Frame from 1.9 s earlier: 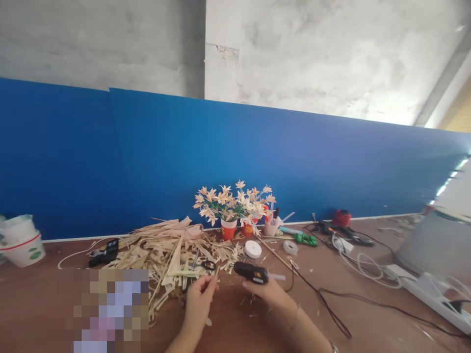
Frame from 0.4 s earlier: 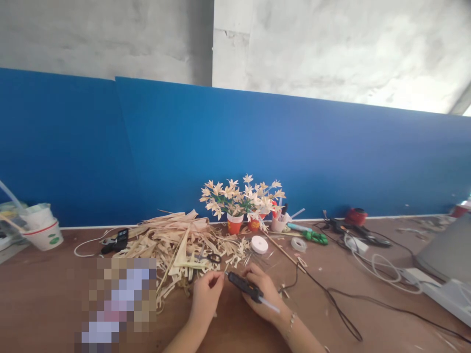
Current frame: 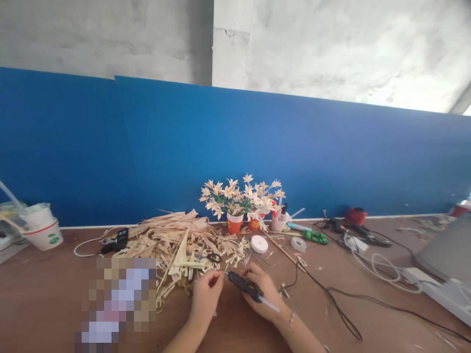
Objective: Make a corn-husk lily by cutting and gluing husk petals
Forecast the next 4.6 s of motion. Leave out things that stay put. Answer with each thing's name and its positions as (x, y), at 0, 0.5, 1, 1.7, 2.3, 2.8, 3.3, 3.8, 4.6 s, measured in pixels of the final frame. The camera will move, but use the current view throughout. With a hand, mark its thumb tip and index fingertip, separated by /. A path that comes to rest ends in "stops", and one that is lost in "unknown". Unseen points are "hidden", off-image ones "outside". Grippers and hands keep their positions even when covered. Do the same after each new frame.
black hot glue gun: (246, 286) (245, 287) (245, 287) (246, 286) (256, 274) (295, 265) (298, 268) stops
thin corn-husk flower core: (223, 273) (223, 273) (223, 273) (225, 270) (224, 268) (217, 263) (210, 256) (211, 258) (217, 268)
left hand: (222, 274)/(226, 278) (222, 274)/(226, 278) (223, 274)/(226, 277) (224, 273)/(225, 275) (222, 271)/(224, 275) (216, 266)/(218, 266) (207, 261)/(210, 261) (209, 264)/(212, 263) (216, 271)/(219, 271)
right hand: (247, 290)/(245, 292) (247, 290)/(245, 293) (248, 291)/(245, 293) (248, 291)/(245, 291) (262, 282)/(259, 275) (302, 278)/(303, 271) (222, 286)/(217, 285) (227, 280)/(221, 281) (228, 268)/(222, 269)

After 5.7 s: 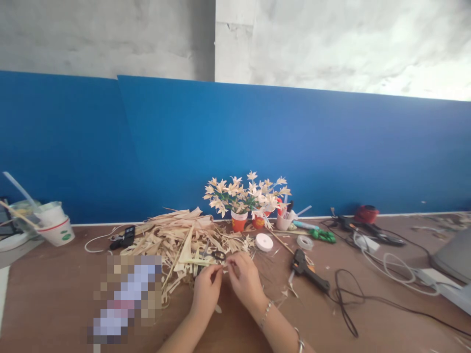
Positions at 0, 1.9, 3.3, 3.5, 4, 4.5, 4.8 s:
small corn-husk petal: (226, 268) (228, 263) (228, 265) (228, 265) (228, 262) (227, 259) (225, 258)
right hand: (232, 265)/(227, 263) (232, 259)/(232, 268) (232, 259)/(234, 271) (231, 258)/(234, 271) (240, 249)/(239, 258) (312, 273)/(308, 267) (311, 273)/(308, 264)

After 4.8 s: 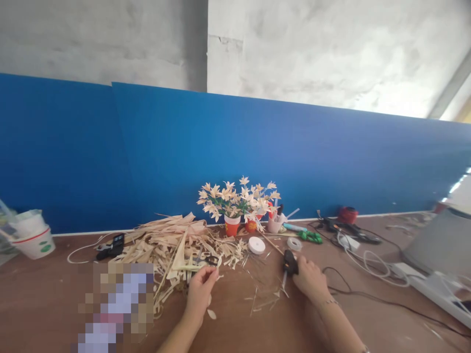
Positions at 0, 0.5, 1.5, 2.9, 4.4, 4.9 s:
black hot glue gun: (291, 264) (285, 256) (234, 282) stops
right hand: (301, 273)/(298, 264) (283, 264)/(278, 257) (238, 289)/(232, 284) (238, 286)/(234, 285) stops

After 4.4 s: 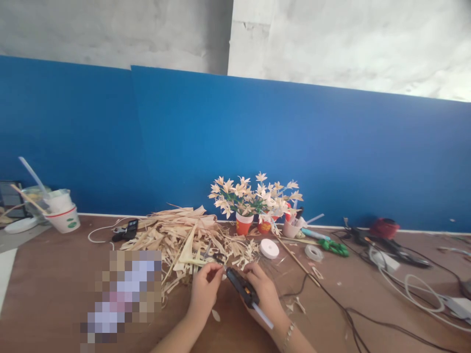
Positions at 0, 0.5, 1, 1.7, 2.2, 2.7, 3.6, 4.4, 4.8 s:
black hot glue gun: (243, 287) (243, 288) (242, 288) (243, 287) (248, 281) (297, 266) (303, 272) stops
thin corn-husk flower core: (223, 268) (223, 268) (223, 268) (223, 267) (224, 267) (220, 264) (210, 257) (223, 269) (223, 269)
small corn-husk petal: (225, 263) (225, 263) (225, 263) (226, 262) (226, 261) (222, 259) (211, 251) (226, 265) (226, 265)
left hand: (223, 268)/(224, 271) (222, 268)/(223, 271) (223, 269)/(224, 271) (222, 268)/(224, 272) (223, 268)/(224, 271) (221, 266)/(221, 269) (211, 260)/(212, 261) (222, 270)/(224, 272) (222, 270)/(224, 272)
right hand: (245, 290)/(242, 288) (245, 288)/(243, 289) (244, 288)/(242, 288) (246, 288)/(243, 289) (253, 286)/(249, 281) (301, 278)/(304, 273) (217, 297)/(213, 299) (234, 267)/(233, 269) (234, 268)/(231, 268)

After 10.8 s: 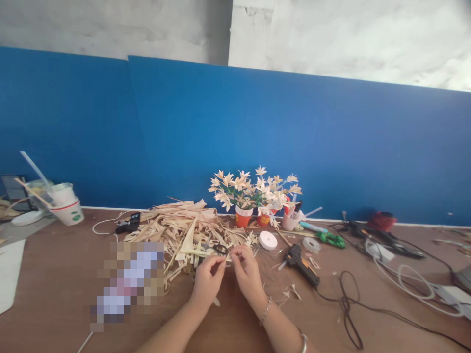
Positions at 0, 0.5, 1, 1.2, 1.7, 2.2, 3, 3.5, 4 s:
black hot glue gun: (300, 262) (300, 262) (300, 262) (299, 260) (298, 256) (271, 262) (247, 278) stops
right hand: (235, 255)/(231, 257) (236, 254)/(232, 256) (247, 248)/(242, 248) (286, 256)/(285, 257) (302, 263)/(304, 258) (271, 267)/(265, 261) (245, 281)/(243, 277) stops

